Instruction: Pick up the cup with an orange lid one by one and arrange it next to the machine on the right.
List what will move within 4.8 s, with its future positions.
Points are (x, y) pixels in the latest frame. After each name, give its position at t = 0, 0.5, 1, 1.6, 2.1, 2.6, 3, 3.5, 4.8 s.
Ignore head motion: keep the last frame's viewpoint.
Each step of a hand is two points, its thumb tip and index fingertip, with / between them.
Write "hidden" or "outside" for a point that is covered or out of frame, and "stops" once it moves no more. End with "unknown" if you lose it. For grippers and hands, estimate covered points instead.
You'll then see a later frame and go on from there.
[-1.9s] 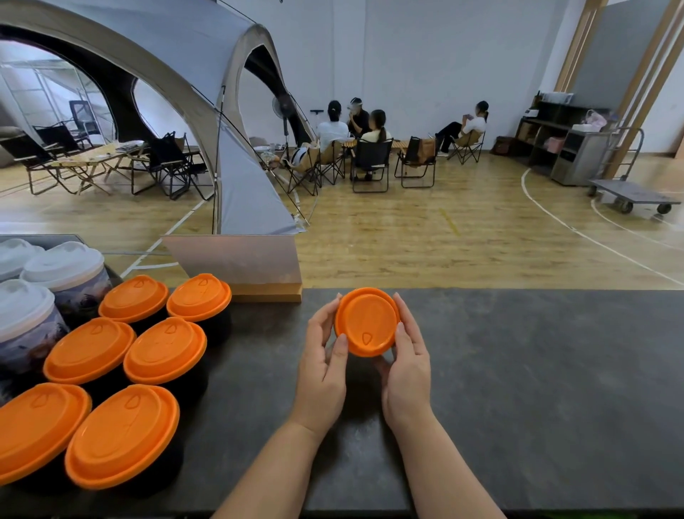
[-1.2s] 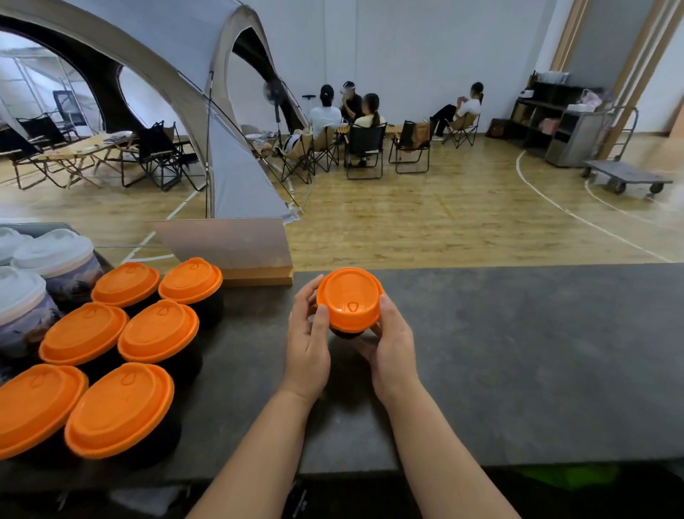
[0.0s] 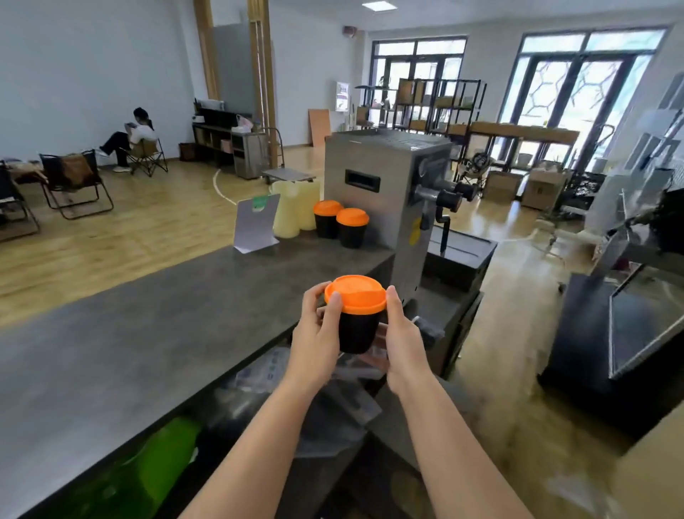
black cup with orange lid: (356, 311) (381, 235) (382, 234) (396, 222) hidden hidden hidden hidden hidden
left hand: (337, 289)/(337, 282) (369, 235)/(366, 229) (367, 236)/(366, 231) (337, 239)/(344, 232) (64, 409)/(79, 378) unknown
right hand: (388, 289)/(373, 302) (398, 227)/(388, 241) (399, 233)/(392, 235) (399, 221)/(391, 217) (188, 325)/(167, 320) unknown

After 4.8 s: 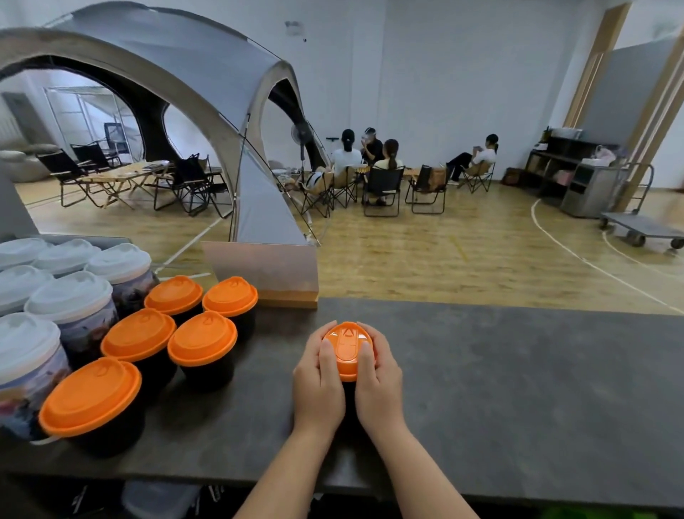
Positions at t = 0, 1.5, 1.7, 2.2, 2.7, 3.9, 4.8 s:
black cup with orange lid: (347, 361) (355, 362) (357, 359) (353, 359) (356, 353) (345, 343) (366, 335)
left hand: (324, 338)/(341, 325) (322, 342)/(331, 338) (334, 343)/(343, 327) (326, 343)/(340, 328) (351, 346)/(341, 322) (331, 337)/(321, 317) (363, 370)/(342, 318)
right hand: (363, 336)/(354, 325) (390, 347)/(378, 329) (385, 348)/(371, 325) (365, 351)/(366, 323) (358, 347)/(375, 321) (363, 354)/(373, 326) (383, 351)/(394, 315)

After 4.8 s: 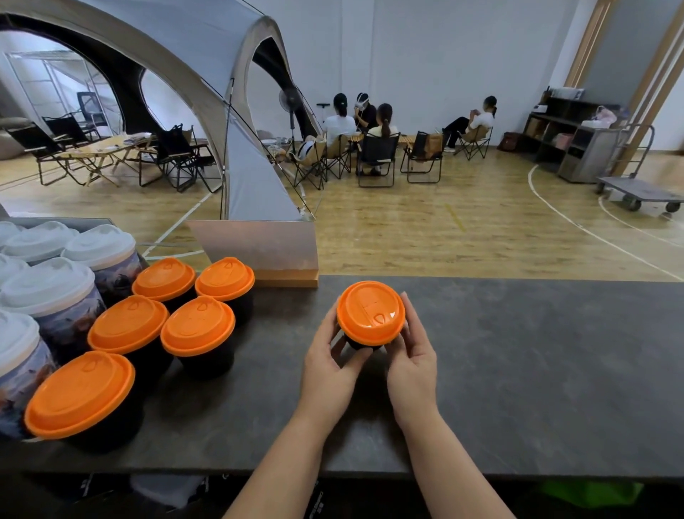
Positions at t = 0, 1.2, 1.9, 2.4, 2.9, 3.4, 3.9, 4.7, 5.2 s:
black cup with orange lid: (371, 316) outside outside outside outside outside outside hidden hidden
left hand: (368, 352)/(345, 298) outside outside outside outside outside outside outside/(292, 481) (164, 351)/(159, 355)
right hand: (389, 331)/(400, 294) outside outside outside outside outside outside (404, 417)/(386, 414) (241, 318)/(237, 312)

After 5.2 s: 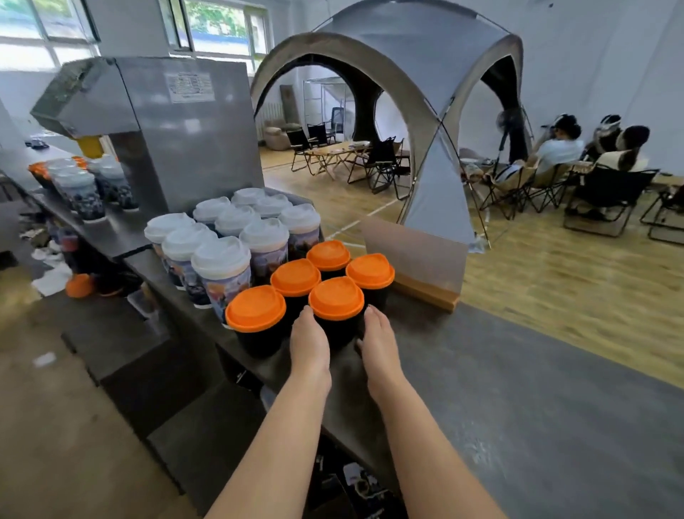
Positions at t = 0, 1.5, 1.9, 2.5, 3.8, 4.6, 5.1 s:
black cup with orange lid: (337, 309) (430, 344) (436, 351) (439, 353) (439, 348) (444, 346) (437, 341)
left hand: (307, 306)/(304, 308) (422, 325)/(436, 312) (413, 320)/(431, 322) (435, 346)/(434, 316) (449, 351)/(443, 316) (434, 340)/(437, 320) (427, 335)/(428, 302)
right hand: (368, 307)/(368, 301) (469, 338)/(458, 322) (482, 354)/(474, 339) (485, 356)/(477, 338) (475, 355)/(475, 328) (488, 351)/(474, 344) (480, 354)/(491, 332)

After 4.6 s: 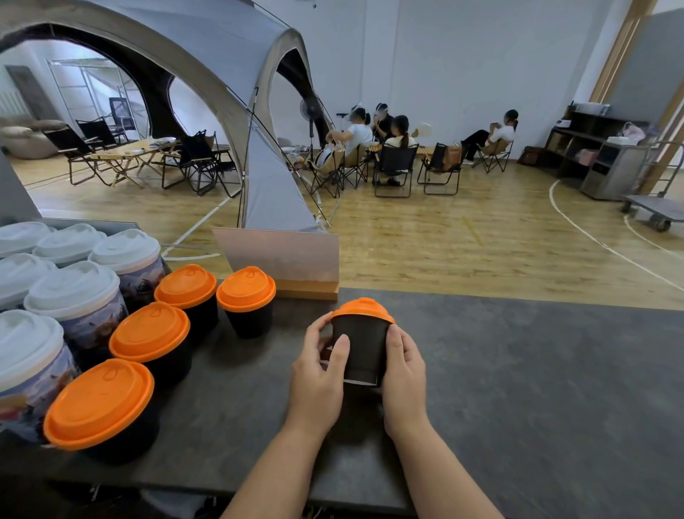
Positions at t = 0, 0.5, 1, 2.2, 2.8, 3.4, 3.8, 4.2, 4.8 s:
black cup with orange lid: (359, 340) (353, 339) (340, 339) outside outside outside outside outside outside
left hand: (346, 338)/(338, 316) (337, 335)/(324, 302) (313, 329)/(316, 305) (651, 444)/(633, 392) outside outside outside outside outside
right hand: (389, 326)/(373, 325) (385, 332)/(386, 309) (368, 339)/(371, 312) outside/(656, 403) outside outside outside outside outside

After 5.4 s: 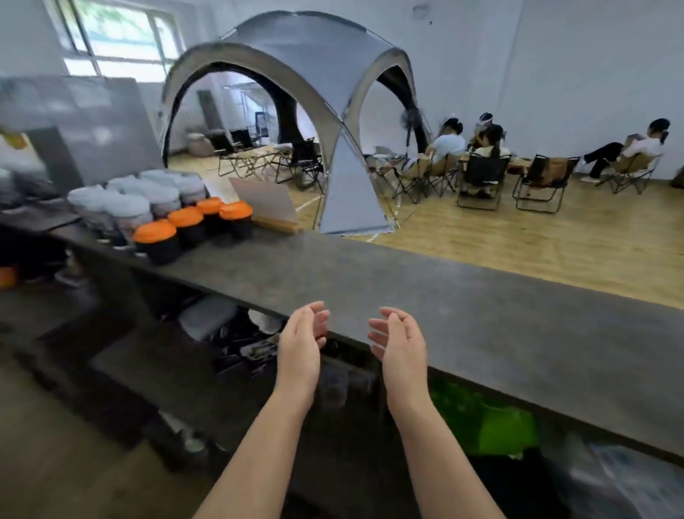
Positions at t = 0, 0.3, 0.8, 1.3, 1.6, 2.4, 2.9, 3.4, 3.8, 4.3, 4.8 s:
black cup with orange lid: (237, 218) (237, 218) (237, 218) (237, 218) (249, 229) (253, 237) (252, 236) (253, 236) (262, 243) (258, 239) (263, 238)
left hand: (306, 312)/(327, 304) (217, 291)/(236, 284) (212, 227)/(216, 227) (218, 213)/(223, 210) (236, 224)/(236, 220) (240, 221)/(257, 218) (242, 223)/(253, 218) (242, 227)/(253, 217) (252, 224)/(260, 225) (239, 219)/(247, 221) (246, 218)/(262, 218)
right hand: (393, 315)/(377, 310) (294, 283)/(281, 280) (251, 218)/(247, 218) (245, 215)/(254, 214) (255, 226)/(258, 222) (260, 227)/(264, 220) (255, 227)/(265, 221) (249, 230)/(268, 221) (273, 229)/(272, 227) (274, 226)/(268, 220) (273, 229)/(274, 220)

